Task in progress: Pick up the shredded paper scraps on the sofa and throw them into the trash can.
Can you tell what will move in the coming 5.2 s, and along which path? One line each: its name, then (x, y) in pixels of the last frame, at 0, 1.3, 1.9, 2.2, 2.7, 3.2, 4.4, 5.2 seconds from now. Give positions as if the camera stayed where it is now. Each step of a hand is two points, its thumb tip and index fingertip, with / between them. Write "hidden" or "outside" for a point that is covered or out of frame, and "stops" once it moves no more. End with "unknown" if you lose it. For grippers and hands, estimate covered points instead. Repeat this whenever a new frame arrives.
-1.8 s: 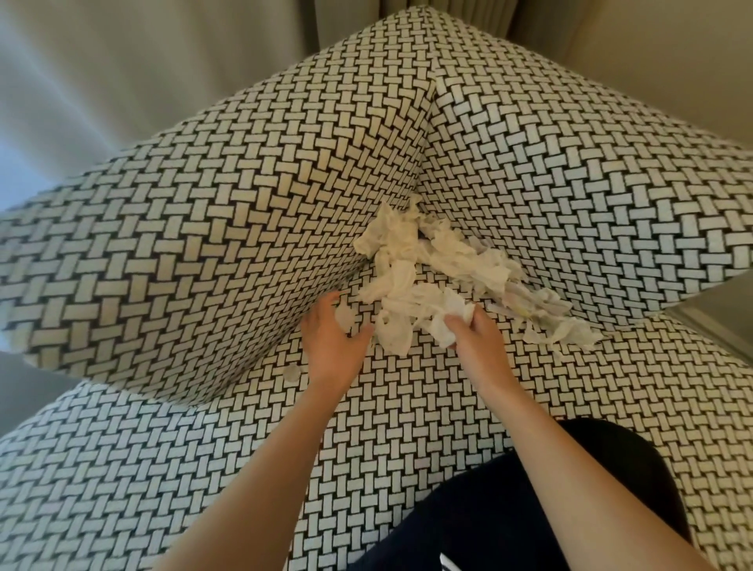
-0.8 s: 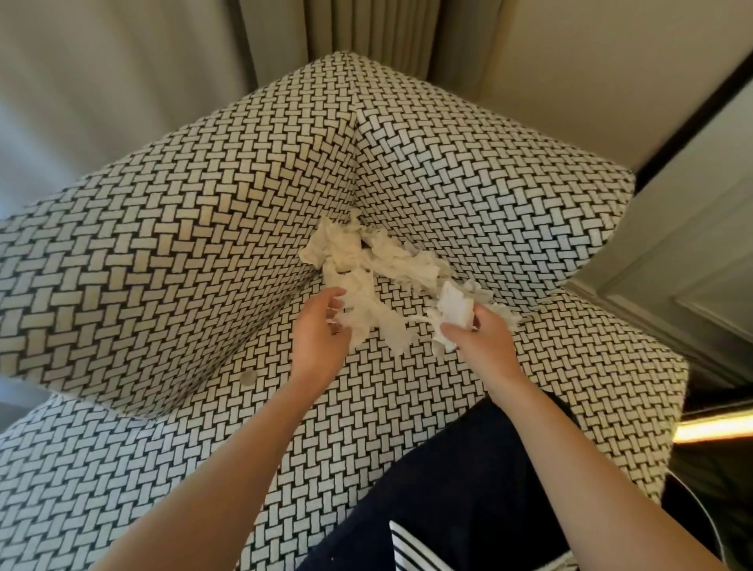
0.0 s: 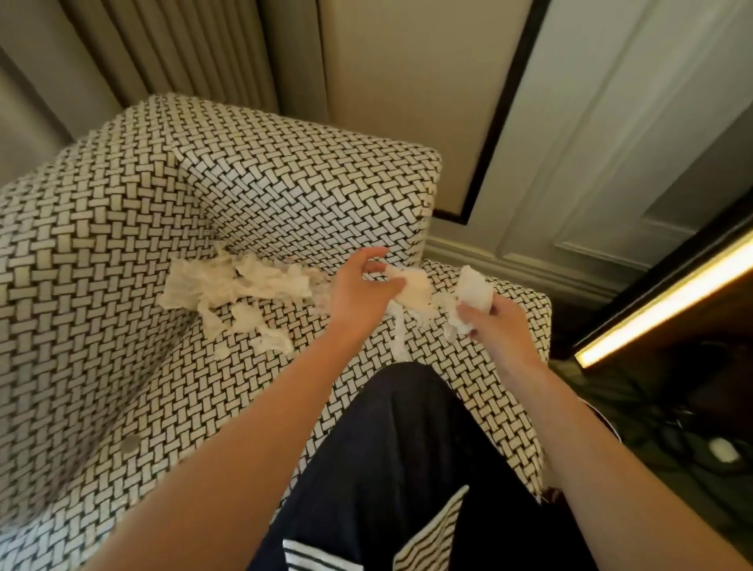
crumpled white tissue wad: (472, 294) (641, 434) hidden hidden hidden hidden hidden hidden
torn white tissue piece: (271, 340) (271, 340) (271, 340) (271, 340) hidden hidden (294, 343) (280, 350)
left hand: (404, 275)/(389, 244) (601, 383)/(601, 366) (564, 337)/(564, 325) (467, 283)/(473, 275) (301, 297)/(307, 289) (272, 339)/(279, 334) (265, 342)/(201, 308) (230, 352)/(241, 339)
right hand: (457, 305)/(462, 289) (636, 425)/(629, 426) (638, 390)/(606, 393) (540, 341)/(528, 336) (394, 334)/(389, 317) (379, 325)/(381, 326) (305, 354)/(322, 328) (299, 354)/(294, 345)

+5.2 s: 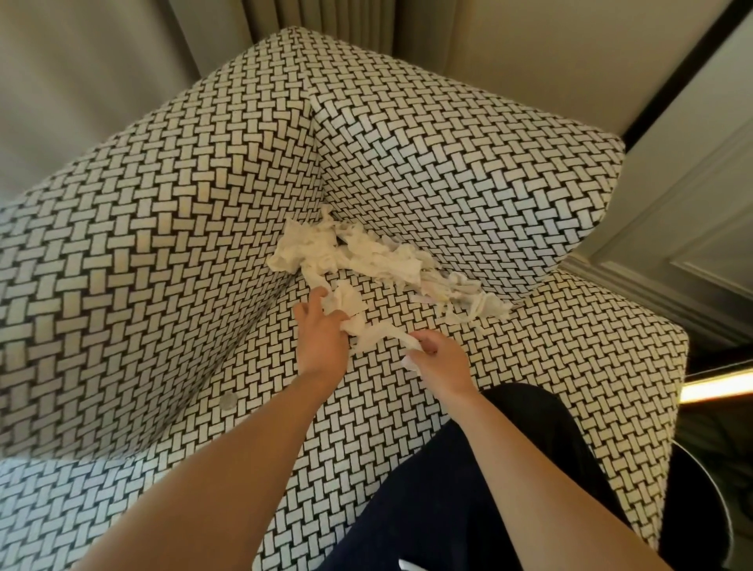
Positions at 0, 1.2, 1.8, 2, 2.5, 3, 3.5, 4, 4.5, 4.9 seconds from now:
torn white tissue piece: (386, 337) (386, 359) (399, 351) (395, 354) (386, 364) (397, 372) (572, 339) outside outside hidden
small white tissue scrap: (346, 303) (336, 354) (330, 354) (326, 353) (322, 376) (325, 367) (455, 321) (714, 410) outside (745, 502)
left hand: (334, 327)/(345, 315) (387, 373)/(362, 341) (334, 356)/(323, 328) (324, 363)/(326, 335) (325, 396)/(323, 362) (317, 370)/(324, 349) (459, 324)/(447, 314) (737, 418)/(716, 402) outside/(751, 454) outside/(751, 457)
right hand: (408, 346)/(402, 335) (381, 369)/(375, 357) (410, 350)/(409, 336) (406, 354)/(402, 343) (393, 380)/(386, 331) (403, 377)/(397, 360) (567, 349)/(555, 329) outside outside outside

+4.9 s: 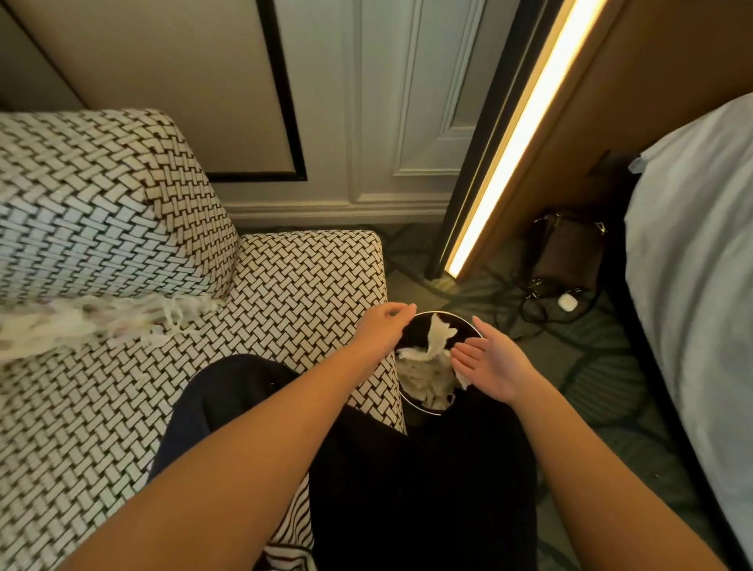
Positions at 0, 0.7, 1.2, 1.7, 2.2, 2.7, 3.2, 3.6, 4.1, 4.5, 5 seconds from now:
heap of shredded paper and wrappers: (112, 320) (112, 320) (112, 320) (112, 320) (112, 320) (112, 320) (112, 320) (112, 320) (94, 318) (147, 322) (143, 327)
left hand: (412, 304)/(411, 306) (207, 287)/(217, 283) (189, 420)/(191, 368) (75, 387)/(72, 360) (52, 429)/outside (57, 432)/outside (56, 431)/outside (51, 430)/outside (59, 349)/(27, 296) (106, 332)/(96, 299) (98, 325)/(96, 297)
right hand: (468, 319)/(464, 340) (330, 306)/(327, 310) (259, 323)/(262, 335) (145, 320)/(156, 306) (143, 330)/(166, 315) (137, 330)/(153, 322) (155, 336)/(162, 316) (139, 330)/(161, 314) (95, 369)/(88, 333) (156, 305)/(175, 308) (133, 323)/(158, 311)

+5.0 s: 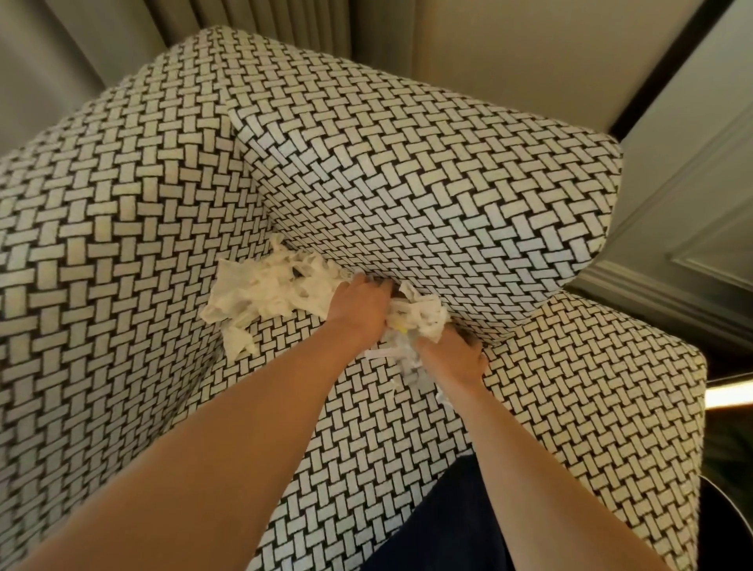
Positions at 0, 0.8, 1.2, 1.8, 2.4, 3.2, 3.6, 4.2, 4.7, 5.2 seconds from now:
heap of shredded paper and wrappers: (408, 330) (402, 328) (401, 326) (384, 349) (348, 405) (351, 419) stops
broad white tissue piece: hidden hidden hidden hidden (355, 377) (370, 368) (395, 375) (410, 379) (573, 367) (647, 405)
crumpled white tissue scrap: hidden hidden hidden hidden hidden hidden hidden hidden (514, 425) (492, 374)
left hand: (380, 312)/(386, 281) (370, 314)/(388, 289) (384, 318)/(387, 287) (347, 307)/(369, 284) (280, 383)/(338, 327) (352, 397)/(343, 349) (372, 385)/(372, 350) (376, 383)/(399, 373) (532, 352)/(532, 327) (485, 408)/(483, 367)
right hand: (412, 328)/(425, 321) (404, 348)/(415, 305) (393, 363)/(410, 300) (396, 379)/(387, 318) (370, 360)/(367, 360) (394, 364)/(388, 362) (414, 382)/(409, 374) (451, 398)/(444, 390) (633, 390)/(618, 384) (702, 422)/(682, 410)

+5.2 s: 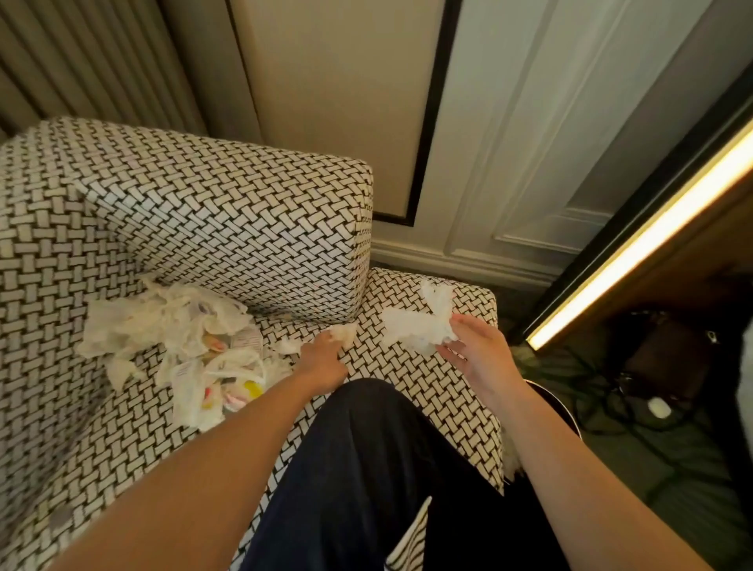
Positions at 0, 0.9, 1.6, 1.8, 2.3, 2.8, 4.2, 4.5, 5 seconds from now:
broad white tissue piece: (421, 323) (546, 358) (563, 404) (532, 422) hidden hidden hidden hidden hidden
crumpled white tissue scrap: (338, 337) (505, 332) hidden hidden hidden hidden hidden hidden hidden
paper scraps with red and yellow marks: (241, 392) (241, 392) (241, 392) (241, 392) (241, 392) (241, 392) (243, 372) (240, 366) (302, 303)
left hand: (341, 365)/(341, 338) (492, 338)/(486, 317) (551, 361)/(554, 351) (526, 354)/(532, 346) (325, 317)/(335, 307) (168, 393)/(179, 383) (211, 400)/(210, 400) (197, 387)/(198, 383) (263, 293)/(269, 287)
right hand: (448, 322)/(438, 318) (571, 363)/(562, 357) (585, 416)/(577, 404) (578, 406)/(573, 397) (418, 321)/(412, 312) (247, 371)/(240, 361) (261, 359)/(255, 358) (263, 350)/(263, 338) (323, 298)/(320, 284)

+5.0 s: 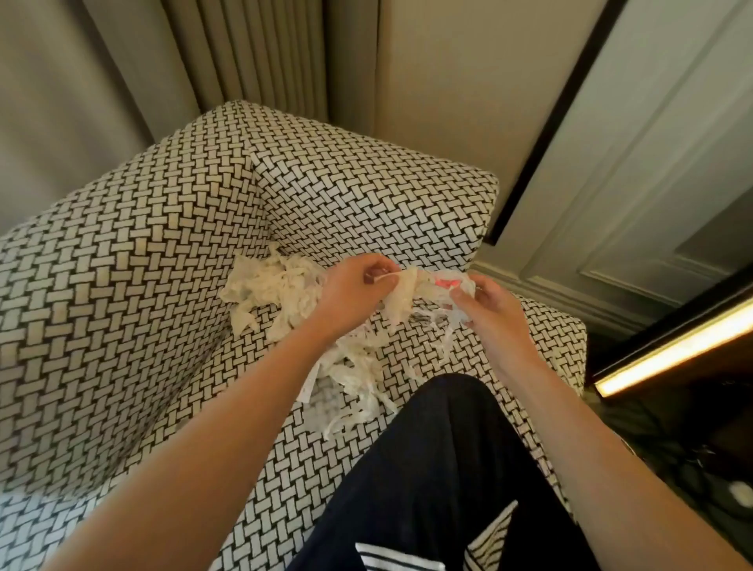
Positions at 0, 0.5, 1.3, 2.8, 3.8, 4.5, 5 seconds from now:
paper scraps with red and yellow marks: (429, 290) (608, 316) (665, 455) hidden hidden hidden hidden
twisted white paper strip: (362, 377) (362, 377) (362, 377) (362, 377) (350, 380) (390, 332) (403, 325)
torn white paper scrap: hidden hidden hidden hidden (340, 349) (361, 358) (371, 349)
left hand: (397, 274)/(403, 270) (587, 293)/(592, 287) (657, 417)/(630, 413) (405, 295)/(410, 299) (277, 361)/(286, 353) (352, 376)/(370, 349) (357, 327)/(370, 312)
right hand: (451, 289)/(450, 276) (641, 312)/(636, 300) (691, 462)/(682, 451) (465, 318)/(457, 314) (350, 368)/(341, 365) (399, 321)/(386, 316) (416, 313)/(402, 306)

